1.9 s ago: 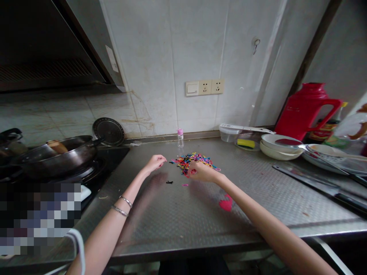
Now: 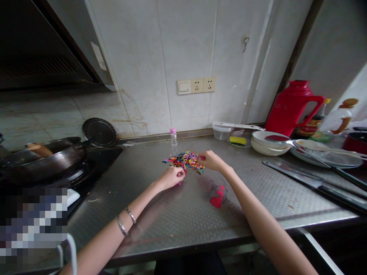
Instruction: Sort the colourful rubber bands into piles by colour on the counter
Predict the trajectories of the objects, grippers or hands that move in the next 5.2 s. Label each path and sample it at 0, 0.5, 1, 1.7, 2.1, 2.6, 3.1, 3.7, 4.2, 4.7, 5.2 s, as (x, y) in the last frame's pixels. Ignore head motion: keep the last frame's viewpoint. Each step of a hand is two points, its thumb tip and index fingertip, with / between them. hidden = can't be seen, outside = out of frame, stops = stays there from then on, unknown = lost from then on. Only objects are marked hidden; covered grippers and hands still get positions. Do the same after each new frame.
red rubber band: (200, 157) (188, 180) (188, 180) (188, 180) (188, 180) (188, 180) (188, 180) (188, 180) (188, 180) hidden hidden
red rubber band: hidden hidden hidden (193, 169) (190, 177) (188, 177) (188, 177) (188, 177) hidden hidden hidden
pink rubber band: hidden hidden hidden (170, 162) (178, 173) (181, 178) (178, 183) (178, 183) (178, 183) (178, 183) hidden
left hand: (184, 176)/(184, 178) (183, 170)/(184, 170) (164, 157)/(166, 156) (170, 164)/(171, 164) (180, 175)/(179, 175) (183, 174)/(183, 175) (183, 172)/(183, 174) (179, 165)/(179, 167) (165, 155)/(165, 157) (166, 156)/(166, 158) (169, 159)/(170, 161)
right hand: (199, 161)/(198, 161) (193, 168)/(191, 168) (188, 171)/(187, 170) (194, 171)/(192, 174) (196, 174)/(193, 178) (197, 169)/(195, 171) (197, 168)/(194, 170) (195, 168)/(192, 170) (186, 171)/(187, 171) (191, 175)/(191, 178) (197, 162)/(195, 163)

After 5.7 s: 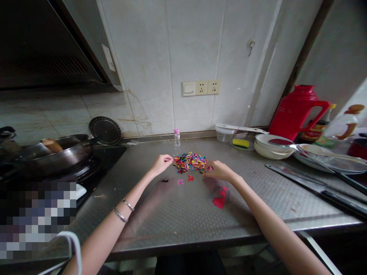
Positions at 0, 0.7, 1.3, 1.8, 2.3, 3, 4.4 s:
black rubber band: hidden hidden (187, 171) (168, 171) (165, 180) stops
yellow rubber band: hidden (203, 166) (192, 171) (202, 164) (210, 166) (204, 171) (201, 177)
left hand: (174, 160)/(174, 162) (179, 164)/(179, 165) (188, 174)/(189, 172) (167, 171)/(168, 172) (164, 179)/(164, 180) (178, 155)/(179, 161) (187, 166)/(187, 168)
right hand: (205, 174)/(206, 173) (204, 170)/(202, 172) (193, 172)/(191, 174) (204, 166)/(202, 167) (213, 167)/(210, 167) (205, 170)/(201, 168) (212, 168)/(210, 167)

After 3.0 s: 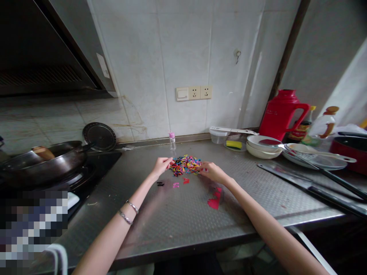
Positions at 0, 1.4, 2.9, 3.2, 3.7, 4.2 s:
blue rubber band: hidden hidden (205, 167) (207, 174) (206, 176) (206, 178)
left hand: (173, 158)/(174, 164) (182, 169)/(182, 171) (201, 173)/(202, 174) (206, 177)/(208, 177) (185, 160)/(185, 161) (177, 159)/(177, 162)
right hand: (200, 173)/(196, 171) (207, 170)/(204, 169) (210, 167)/(208, 167) (211, 167)/(208, 167) (202, 175)/(201, 174) (204, 171)/(204, 173)

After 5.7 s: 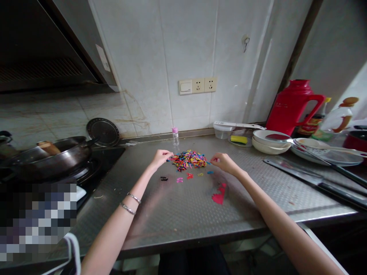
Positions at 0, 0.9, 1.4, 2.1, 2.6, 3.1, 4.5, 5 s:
yellow rubber band: hidden hidden (206, 151) (208, 150) (209, 152) (206, 160) (201, 171) (201, 173)
left hand: (174, 153)/(174, 156) (176, 171)/(175, 171) (175, 168)/(176, 169) (181, 166)/(181, 168) (207, 173)/(208, 173) (207, 162)/(205, 165) (175, 155)/(176, 160) (186, 163)/(186, 163)
right hand: (212, 162)/(212, 163) (193, 162)/(190, 163) (207, 152)/(205, 152) (210, 152)/(208, 152) (211, 153)/(209, 154) (210, 159)/(207, 160) (204, 170)/(202, 172) (207, 160)/(205, 161)

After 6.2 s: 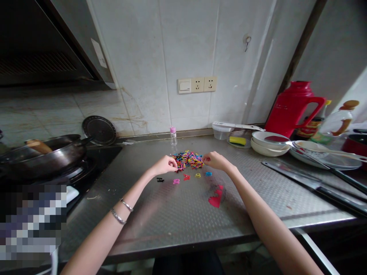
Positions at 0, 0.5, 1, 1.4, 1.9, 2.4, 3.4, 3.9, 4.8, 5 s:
left hand: (179, 170)/(177, 171) (174, 182)/(173, 183) (172, 171)/(169, 172) (171, 167)/(168, 170) (171, 168)/(169, 171) (172, 168)/(169, 171) (174, 169)/(174, 165) (175, 168)/(175, 166) (175, 168)/(175, 170) (175, 164)/(175, 167)
right hand: (205, 162)/(203, 162) (200, 162)/(199, 163) (182, 171)/(183, 170) (184, 171)/(183, 171) (183, 170)/(183, 170) (182, 171)/(183, 170) (196, 168)/(192, 169) stops

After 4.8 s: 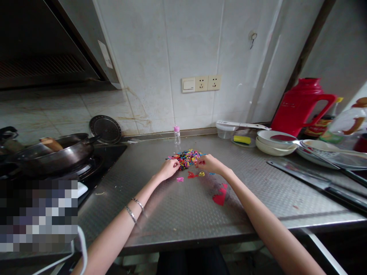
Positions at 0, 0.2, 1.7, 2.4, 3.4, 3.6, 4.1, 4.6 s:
black rubber band: hidden hidden hidden (185, 165) (166, 177) stops
black rubber band: hidden hidden (167, 159) (167, 159) (167, 159) (167, 159) (167, 159) (163, 172)
left hand: (179, 166)/(179, 168) (179, 163)/(179, 165) (164, 163)/(162, 166) (160, 160)/(161, 162) (164, 160)/(164, 158) (165, 161)/(166, 158) (166, 159)/(166, 160) (162, 172)/(162, 173)
right hand: (200, 166)/(197, 166) (200, 166)/(197, 167) (194, 165)/(192, 167) (189, 168)/(187, 170) (169, 180)/(166, 178) (172, 174)/(169, 171) (187, 159)/(184, 159) (187, 166)/(184, 166)

